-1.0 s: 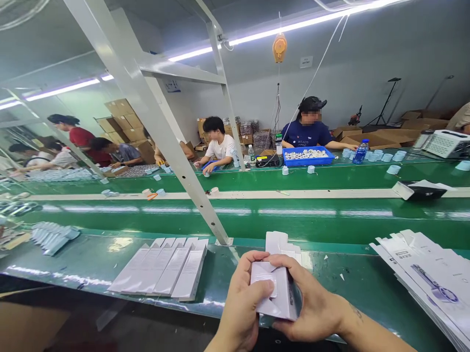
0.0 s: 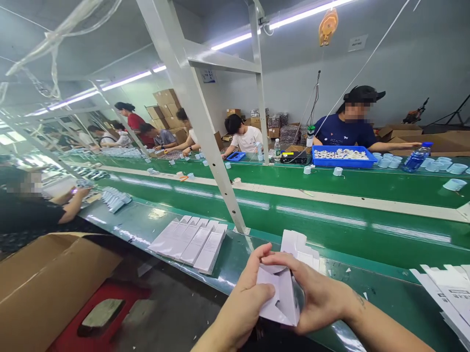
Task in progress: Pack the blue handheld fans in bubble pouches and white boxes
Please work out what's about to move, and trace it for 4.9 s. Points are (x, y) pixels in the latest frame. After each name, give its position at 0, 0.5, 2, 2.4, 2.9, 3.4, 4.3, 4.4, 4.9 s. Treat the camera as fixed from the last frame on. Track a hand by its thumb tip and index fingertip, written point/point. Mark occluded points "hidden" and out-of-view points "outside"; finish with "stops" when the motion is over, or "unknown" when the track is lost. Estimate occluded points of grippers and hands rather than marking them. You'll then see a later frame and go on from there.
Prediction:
white fan box: (279, 293) (257, 296) (213, 267) (204, 251) (209, 248) stops
white fan box: (300, 250) (300, 250) (300, 250) (300, 250) (293, 270) (297, 253) (344, 305) (344, 310) (339, 301)
row of folded white boxes: (189, 242) (189, 242) (174, 243) (167, 237) (174, 236) stops
left hand: (272, 295)/(268, 249) (238, 261)/(244, 245) (199, 274)/(201, 267) (191, 278)/(194, 266) (278, 313)/(284, 288) (277, 270)/(286, 261) (290, 269)/(285, 259) (295, 272)/(287, 260) (283, 257)/(290, 260)
right hand: (289, 325)/(270, 261) (270, 326)/(252, 262) (217, 262)/(225, 259) (212, 249)/(216, 246) (307, 279)/(307, 278) (302, 250)/(314, 239) outside/(303, 257) outside/(304, 298) outside/(296, 249)

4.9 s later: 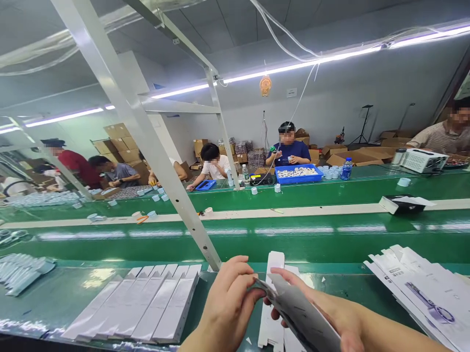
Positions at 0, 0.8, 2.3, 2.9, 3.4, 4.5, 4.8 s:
white fan box: (303, 315) (279, 325) (270, 302) (272, 331) (281, 344) (233, 327) (227, 311)
left hand: (253, 285)/(259, 287) outside/(269, 328) (263, 296)/(267, 289) (274, 326)/(267, 293) (282, 336)/(269, 296) (230, 311)/(238, 304) (231, 327)/(224, 314)
right hand: outside/(268, 274) outside/(263, 277) (272, 341)/(262, 286) outside/(262, 290) outside/(270, 286) outside/(244, 295) (232, 325)/(227, 326)

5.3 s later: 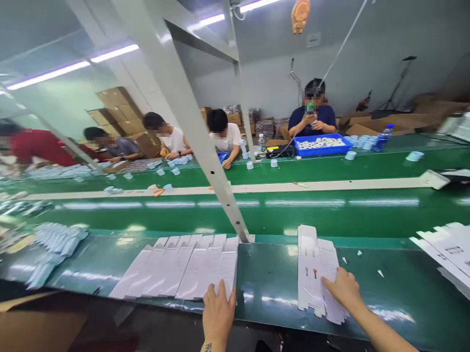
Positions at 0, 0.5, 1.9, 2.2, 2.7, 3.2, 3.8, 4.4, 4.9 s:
white fan box: (319, 272) (318, 264) outside hidden hidden hidden hidden outside hidden
left hand: (226, 292)/(219, 284) (313, 318)/(312, 286) (392, 289)/(371, 285) (385, 293)/(395, 303) (400, 329)/(398, 312) (438, 328)/(377, 238) (383, 281)/(375, 263) (358, 280)/(346, 259) (396, 312)/(362, 273)
right hand: (325, 276)/(334, 271) (333, 282)/(328, 275) outside/(353, 275) outside/(373, 264) outside/(366, 271) outside/(357, 250) outside/(392, 310) (363, 334)/(384, 268) outside/(382, 282)

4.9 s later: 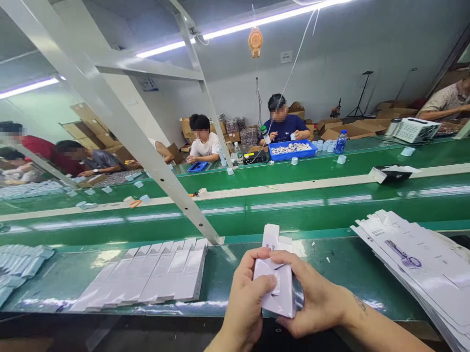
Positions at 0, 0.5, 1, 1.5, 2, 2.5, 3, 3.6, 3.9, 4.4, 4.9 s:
white fan box: (277, 287) (270, 289) (242, 293) (168, 297) (145, 284) (181, 260) (204, 269) stops
white fan box: (277, 241) (277, 241) (277, 241) (277, 241) (277, 241) (268, 265) (269, 259) (263, 237) (285, 242) (323, 297) (325, 286)
left hand: (278, 282)/(268, 257) (277, 292)/(264, 265) (266, 287)/(253, 268) (240, 290)/(228, 258) (227, 296)/(225, 267) (219, 297)/(222, 276) (265, 312)/(272, 280) (257, 246)/(263, 243) (272, 257)/(269, 230) (273, 262)/(268, 255) (259, 253)/(267, 246)
right hand: (284, 319)/(273, 260) (296, 337)/(265, 268) (291, 335)/(250, 273) (269, 325)/(235, 266) (250, 290)/(244, 264) (289, 274)/(295, 268) (288, 261)/(291, 263) (273, 269)/(279, 214) (277, 268)/(287, 216) (395, 304)/(279, 245) (376, 336)/(278, 235)

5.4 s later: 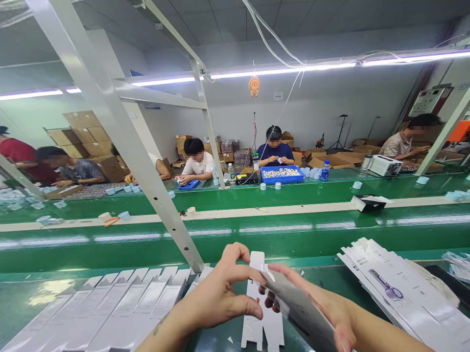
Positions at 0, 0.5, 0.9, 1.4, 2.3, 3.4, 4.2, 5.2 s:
white fan box: (303, 311) (284, 305) (274, 319) (276, 302) (274, 315) (272, 305) (207, 300) (212, 294)
white fan box: (262, 323) (262, 323) (262, 323) (262, 323) (262, 323) (262, 323) (262, 302) (257, 278)
left hand: (268, 322)/(268, 292) (262, 315)/(272, 255) (275, 322)/(275, 281) (260, 284)/(274, 276) (278, 309)/(269, 282) (248, 286)/(248, 270) (205, 333)/(206, 312) (242, 311)/(252, 294)
right hand: outside/(266, 271) outside/(264, 255) outside/(261, 261) outside/(280, 309) outside/(269, 287) outside/(261, 286) (278, 301)/(282, 297) (270, 270)/(275, 265)

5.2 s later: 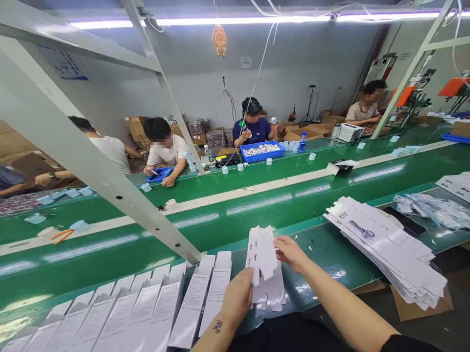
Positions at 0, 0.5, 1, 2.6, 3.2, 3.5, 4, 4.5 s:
white fan box: (262, 254) (288, 241) (341, 274) hidden (333, 250) (346, 269) (354, 275) (355, 265)
left hand: (251, 286)/(257, 268) (266, 249)/(267, 248) (275, 256)/(281, 255) unknown
right hand: (270, 243)/(273, 237) (277, 270)/(292, 215) (378, 337)/(274, 260) unknown

